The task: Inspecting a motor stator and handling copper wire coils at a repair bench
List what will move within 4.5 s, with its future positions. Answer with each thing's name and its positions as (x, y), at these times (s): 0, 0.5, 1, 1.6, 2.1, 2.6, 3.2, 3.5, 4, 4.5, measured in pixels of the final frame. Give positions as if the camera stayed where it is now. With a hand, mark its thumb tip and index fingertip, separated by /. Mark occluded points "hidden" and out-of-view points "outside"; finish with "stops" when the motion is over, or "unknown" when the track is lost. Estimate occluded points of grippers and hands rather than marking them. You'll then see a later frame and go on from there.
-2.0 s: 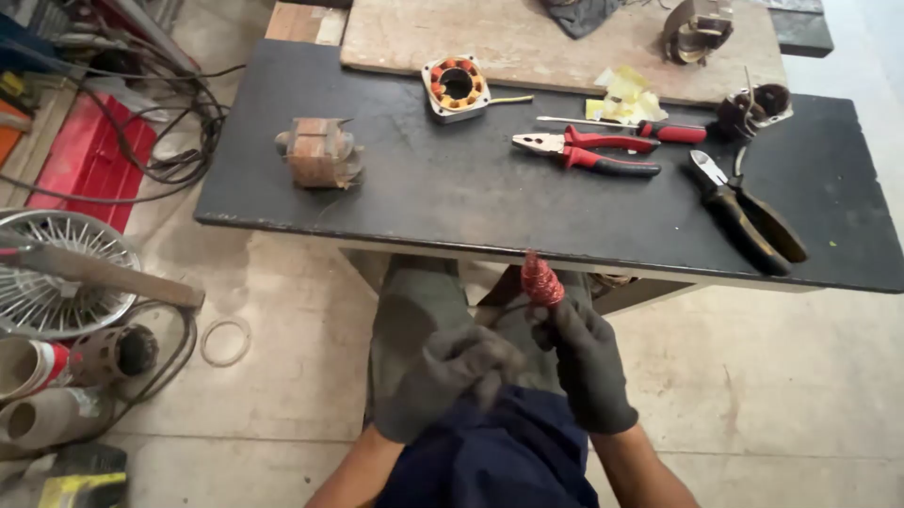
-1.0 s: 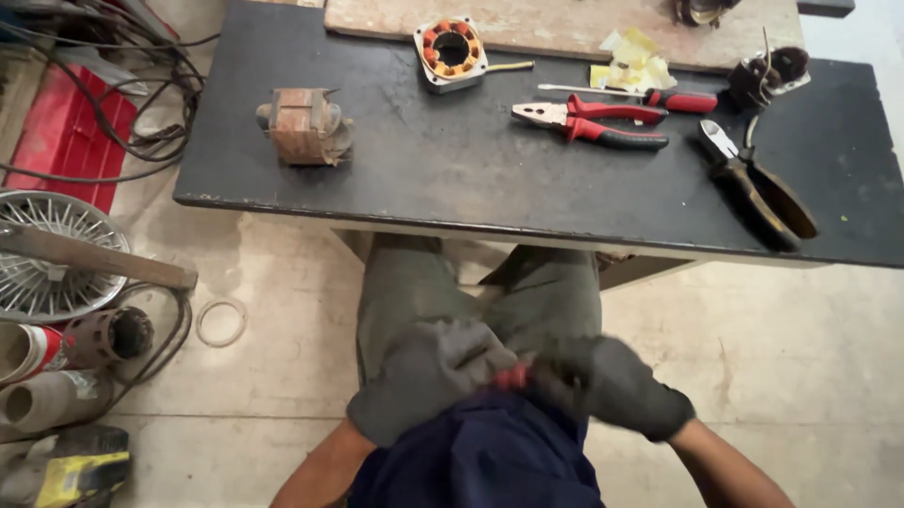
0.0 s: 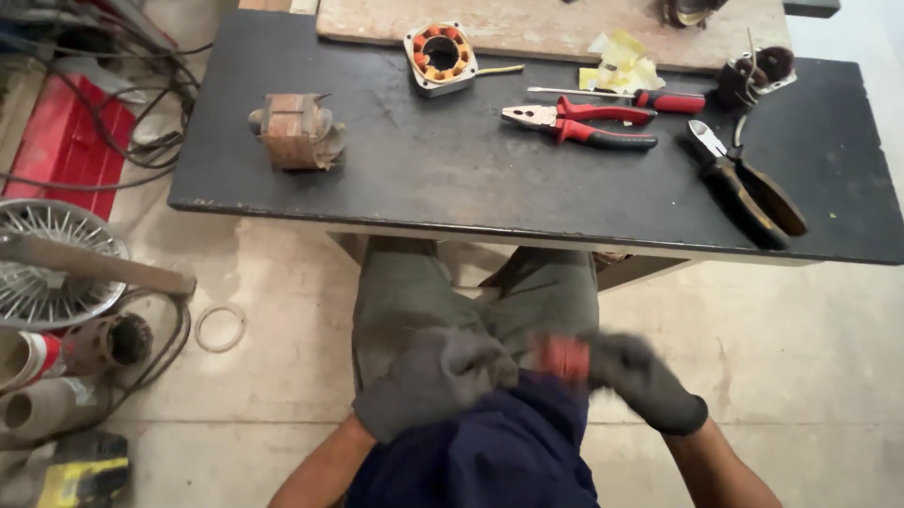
red copper wire bundle: (562, 357) (538, 472) (532, 320) (537, 450) (576, 322) (523, 330) (496, 313) (462, 214) (434, 154) (357, 127)
left hand: (507, 363)/(505, 377) (496, 352)/(509, 371) (538, 375)/(528, 378) (528, 356)/(517, 375) (524, 361)/(512, 377) (502, 310)/(505, 320) (461, 208)/(456, 208) (448, 183)/(438, 178) (403, 149)/(403, 131) (336, 116)/(308, 54)
right hand: (582, 357)/(568, 361) (559, 444)/(586, 445) (587, 342)/(578, 327) (572, 426)/(585, 439) (616, 320)/(628, 351) (565, 341)/(562, 330) (523, 282)/(531, 287) (496, 183)/(497, 214) (467, 158)/(466, 171) (386, 173)/(387, 191)

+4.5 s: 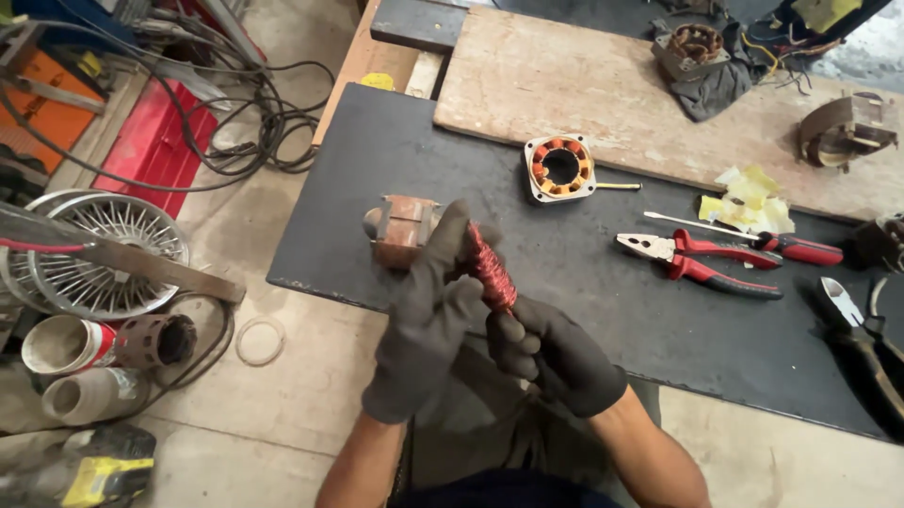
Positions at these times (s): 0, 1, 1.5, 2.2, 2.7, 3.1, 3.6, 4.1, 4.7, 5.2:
red copper wire bundle: (490, 271) (490, 293) (486, 294) (483, 294) (466, 312) (464, 302) (470, 300) (484, 286) (574, 268) (719, 312)
rusty brown motor stator: (404, 230) (404, 230) (404, 230) (404, 230) (404, 230) (404, 230) (404, 230) (404, 230) (448, 258) (575, 301)
left hand: (486, 280)/(466, 210) (480, 260)/(470, 249) (479, 293)/(462, 287) (463, 312)/(446, 304) (437, 309)/(435, 299) (461, 314)/(445, 313) (459, 305)/(446, 306) (442, 300)/(430, 311) (469, 308)/(459, 213) (586, 367)/(586, 259)
right hand: (501, 304)/(499, 325) (473, 317)/(468, 250) (467, 320)/(463, 278) (472, 324)/(465, 279) (450, 344)/(468, 310) (465, 327)/(462, 285) (464, 329)/(463, 278) (474, 307)/(472, 271) (549, 281)/(557, 262) (695, 318)/(698, 288)

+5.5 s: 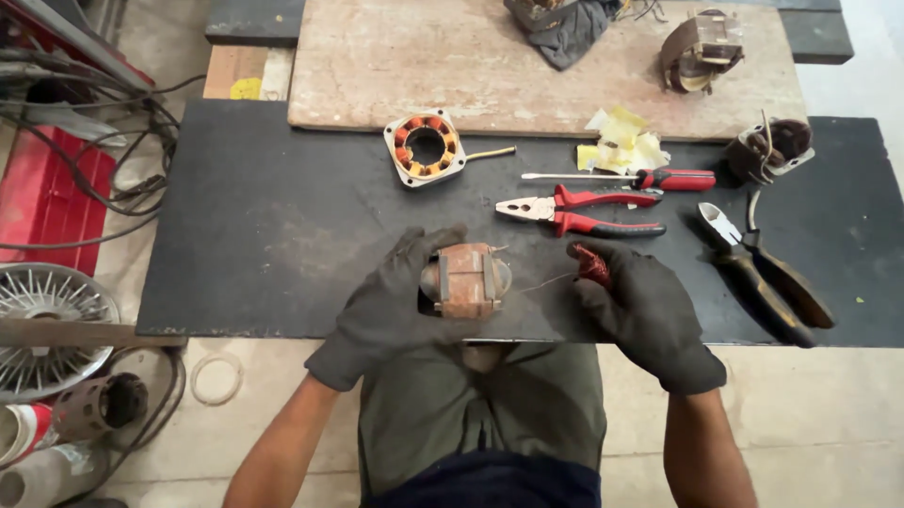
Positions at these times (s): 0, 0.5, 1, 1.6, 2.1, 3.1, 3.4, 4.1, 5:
red copper wire bundle: (593, 267) (590, 262) (560, 281) (549, 276) (551, 272) (552, 280) (552, 280) (563, 263) (527, 261)
left hand: (478, 334)/(460, 232) (478, 338)/(452, 224) (480, 337)/(456, 230) (479, 334)/(457, 227) (478, 333)/(453, 225) (479, 331)/(454, 225) (481, 334)/(452, 224) (481, 339)/(456, 229) (461, 354)/(423, 226)
right hand: (576, 280)/(580, 241) (569, 277)/(584, 231) (604, 271)/(543, 247) (582, 257)/(535, 261) (576, 261)/(535, 257) (577, 268)/(538, 277) (587, 265)/(543, 266) (558, 268)/(557, 238) (516, 302)/(504, 255)

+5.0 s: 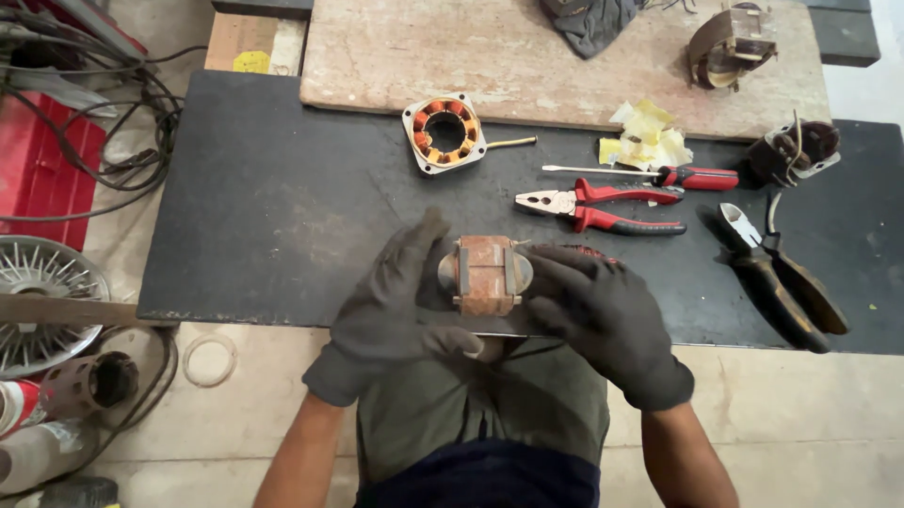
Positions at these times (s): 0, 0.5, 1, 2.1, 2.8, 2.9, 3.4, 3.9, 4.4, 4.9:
red copper wire bundle: (593, 255) (593, 255) (593, 255) (593, 255) (593, 255) (593, 255) (536, 272) (550, 265) (624, 256) (624, 256)
left hand: (478, 352)/(442, 218) (419, 276)/(417, 227) (444, 271)/(439, 247) (450, 277)/(461, 285) (419, 267)/(428, 243) (441, 279)/(440, 250) (440, 284)/(437, 249) (401, 276)/(386, 230) (455, 347)/(422, 297) (504, 392)/(481, 395)
right hand: (534, 300)/(524, 251) (542, 297)/(530, 278) (513, 289)/(524, 284) (527, 295)/(521, 276) (508, 307)/(507, 309) (509, 307)/(505, 308) (557, 289)/(541, 279) (571, 288)/(560, 251) (617, 283)/(632, 245) (507, 411)/(495, 394)

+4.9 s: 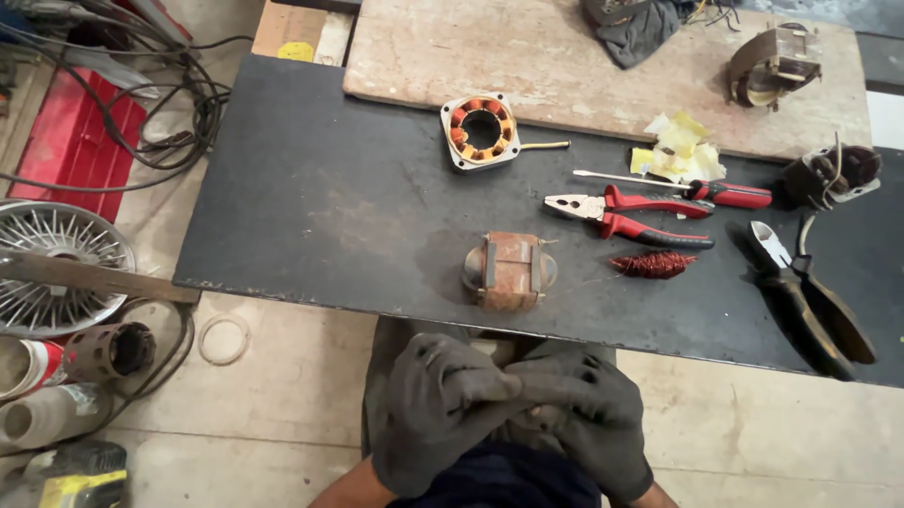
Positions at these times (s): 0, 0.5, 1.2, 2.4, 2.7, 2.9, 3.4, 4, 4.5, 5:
left hand: (527, 384)/(505, 384) (527, 395)/(523, 383) (502, 423)/(488, 346) (444, 259)/(448, 215) (468, 282)/(460, 213) (487, 264)/(469, 197) (451, 261)/(445, 211) (444, 255)/(438, 207) (443, 255)/(443, 206) (438, 259)/(438, 207)
right hand: (527, 404)/(516, 387) (538, 388)/(528, 384) (543, 393)/(521, 372) (536, 308)/(535, 277) (567, 295)/(560, 256) (585, 280)/(592, 234) (615, 272)/(611, 224) (714, 261)/(734, 223) (547, 274)/(583, 180) (583, 279)/(576, 243)

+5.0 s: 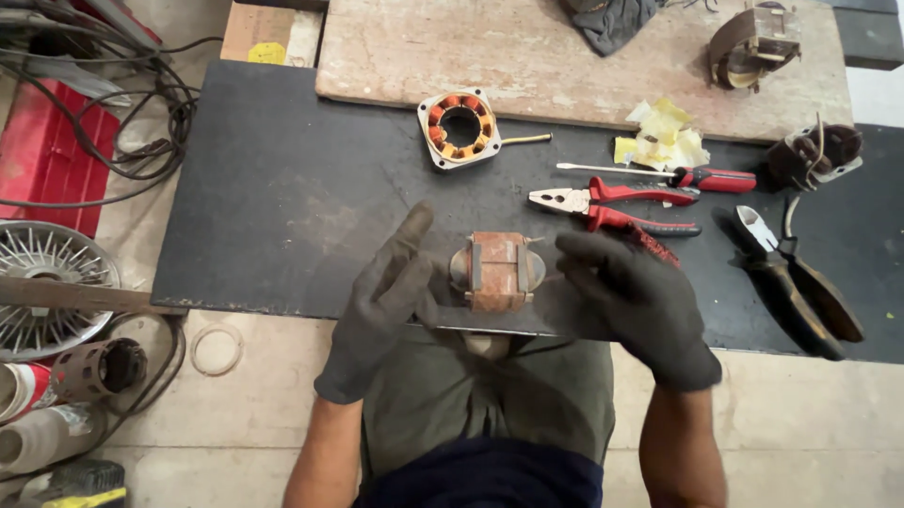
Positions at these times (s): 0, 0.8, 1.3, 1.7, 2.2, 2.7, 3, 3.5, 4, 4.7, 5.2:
left hand: (421, 263)/(419, 209) (429, 265)/(424, 209) (440, 268)/(429, 234) (472, 260)/(480, 248) (459, 275)/(469, 282) (417, 255)/(428, 228) (455, 280)/(448, 230) (455, 254)/(453, 236) (460, 265)/(466, 256) (457, 268)/(456, 235) (473, 280)/(469, 249)
right hand: (570, 273)/(561, 238) (524, 308)/(533, 293) (519, 313)/(534, 295) (560, 266)/(556, 237) (553, 291)/(538, 271) (529, 303)/(531, 298) (515, 303)/(511, 304) (569, 284)/(551, 272) (553, 300)/(536, 277) (521, 306)/(518, 305) (522, 311)/(508, 312)

